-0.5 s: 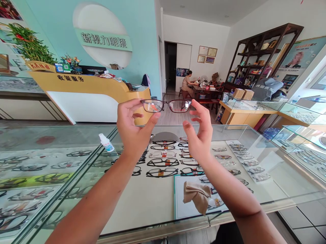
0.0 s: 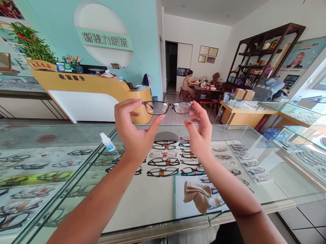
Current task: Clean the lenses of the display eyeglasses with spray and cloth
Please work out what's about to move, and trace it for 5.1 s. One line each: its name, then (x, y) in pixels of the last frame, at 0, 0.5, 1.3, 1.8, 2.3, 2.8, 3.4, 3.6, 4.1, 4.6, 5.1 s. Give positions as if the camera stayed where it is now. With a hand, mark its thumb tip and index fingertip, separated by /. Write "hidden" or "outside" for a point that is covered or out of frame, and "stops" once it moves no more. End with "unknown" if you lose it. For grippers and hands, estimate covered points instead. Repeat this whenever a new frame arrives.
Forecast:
dark red-framed eyeglasses: (170, 107) (167, 105) (161, 111) (161, 112) (162, 112) (173, 122) (174, 120) (174, 119) (176, 114) (170, 116) (171, 130)
left hand: (164, 118)/(143, 102) (164, 117)/(142, 100) (163, 121)/(134, 103) (163, 121)/(138, 103) (163, 120)/(143, 102) (177, 130)/(161, 109) (175, 128)/(162, 105) (175, 127)/(161, 104) (176, 124)/(177, 125) (168, 119)/(167, 119) (170, 130)/(169, 131)
right hand: (187, 121)/(191, 103) (187, 123)/(191, 103) (189, 119)/(188, 113) (185, 121)/(186, 115) (185, 121)/(183, 116) (178, 124)/(175, 125) (175, 125)/(173, 127) (176, 123)/(175, 126) (178, 121)/(175, 120) (190, 127)/(192, 130) (211, 138)/(214, 140)

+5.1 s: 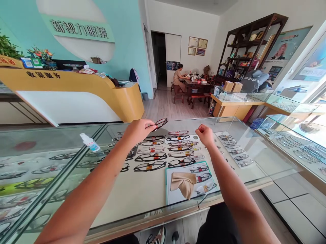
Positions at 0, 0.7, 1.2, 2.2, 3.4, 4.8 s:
dark red-framed eyeglasses: (156, 125) (159, 133) (154, 134) stops
black eyeglasses with red tag: (123, 167) (123, 167) (123, 167) (124, 158) (137, 100) (147, 104)
left hand: (156, 126)/(155, 127) (160, 135)/(155, 134) (124, 153)/(122, 153) (141, 153)/(131, 155) (148, 107)/(150, 107) (154, 108)/(153, 111)
right hand: (198, 131)/(200, 133) (196, 133)/(197, 134) (196, 134)/(198, 135) (197, 134)/(196, 131) (152, 114)/(153, 114) (161, 113)/(151, 104)

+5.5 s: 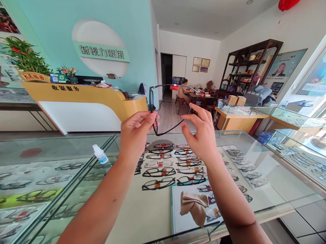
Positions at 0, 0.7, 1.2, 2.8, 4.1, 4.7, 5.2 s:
black eyeglasses with red tag: (157, 110) (169, 118) (173, 121) (178, 120) (172, 125) (181, 144) (172, 152)
small white spray bottle: (100, 155) (100, 155) (100, 155) (118, 131) (148, 122) (148, 153) (156, 157)
left hand: (157, 113)/(155, 116) (172, 123)/(168, 122) (157, 115)/(154, 119) (127, 121)/(121, 118) (144, 112)/(156, 117) (142, 134)/(153, 154) (157, 145)/(159, 162)
right hand: (184, 124)/(180, 120) (168, 134)/(166, 122) (168, 132)/(167, 133) (173, 132)/(170, 133) (165, 139)/(162, 142) (178, 149)/(173, 151) (171, 158)/(166, 165)

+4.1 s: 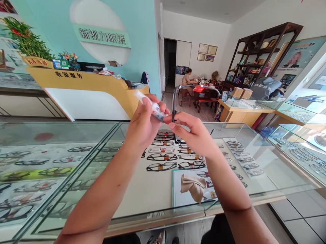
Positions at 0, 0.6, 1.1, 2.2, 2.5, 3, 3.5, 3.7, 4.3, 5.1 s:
black eyeglasses with red tag: (175, 112) (183, 132) (174, 139) (182, 136) (177, 139) (175, 140) (178, 138) (179, 138) (187, 132) (192, 129)
small white spray bottle: hidden (151, 146) (158, 147) (167, 152) (157, 146) (136, 142) (100, 141) (103, 141) (113, 148) (113, 148)
left hand: (149, 96)/(159, 103) (146, 120)/(156, 141) (160, 132)/(162, 149) (172, 140)/(164, 156) (160, 132)/(161, 149) (139, 122)/(145, 133) (119, 125)/(115, 124) (117, 129)/(113, 129) (114, 129)/(98, 124) (187, 181)/(187, 182)
right hand: (168, 124)/(165, 127) (179, 136)/(175, 139) (173, 144)/(168, 151) (181, 137)/(175, 143) (176, 140)/(171, 150) (176, 142)/(169, 153) (182, 137)/(175, 144) (182, 137)/(175, 144) (190, 131)/(182, 137) (195, 128)/(187, 133)

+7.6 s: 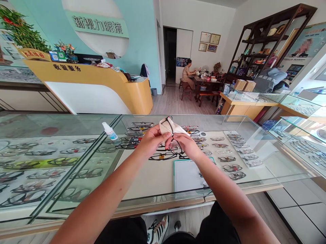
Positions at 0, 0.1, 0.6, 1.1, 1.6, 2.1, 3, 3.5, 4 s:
left hand: (172, 133)/(170, 134) (173, 134)/(172, 132) (167, 126)/(168, 128) (164, 126)/(166, 127) (172, 136)/(170, 127) (164, 126)/(164, 131) (173, 136)/(170, 128) (169, 129)/(168, 130) (162, 125)/(164, 131)
right hand: (171, 137)/(170, 147) (171, 137)/(168, 148) (167, 139)/(165, 152) (172, 135)/(170, 147) (172, 137)/(169, 147) (170, 141)/(167, 151) (171, 137)/(169, 147) stops

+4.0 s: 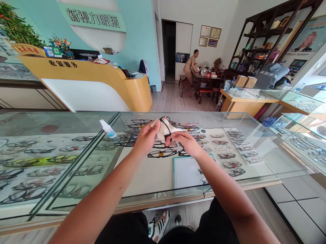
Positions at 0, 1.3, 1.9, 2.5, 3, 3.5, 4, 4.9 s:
black eyeglasses with red tag: (169, 134) (171, 132) (168, 134) (178, 124) (173, 126) (173, 126) (175, 125) (169, 121)
beige cleaning cloth: (165, 128) (166, 125) (164, 128) (173, 142) (171, 143) (172, 144) (174, 143) (167, 133)
left hand: (161, 122)/(163, 128) (165, 132)/(169, 126) (156, 120)/(161, 127) (169, 129)/(176, 131) (173, 133)/(170, 140) (179, 139)/(175, 140) (183, 142)/(180, 137) (172, 131)/(172, 133)
right hand: (170, 135)/(168, 146) (173, 133)/(170, 144) (168, 136)/(164, 147) (180, 125)/(169, 129) (175, 129)/(164, 134) (175, 128)/(165, 133) (178, 126)/(170, 131) (168, 139)/(164, 123)

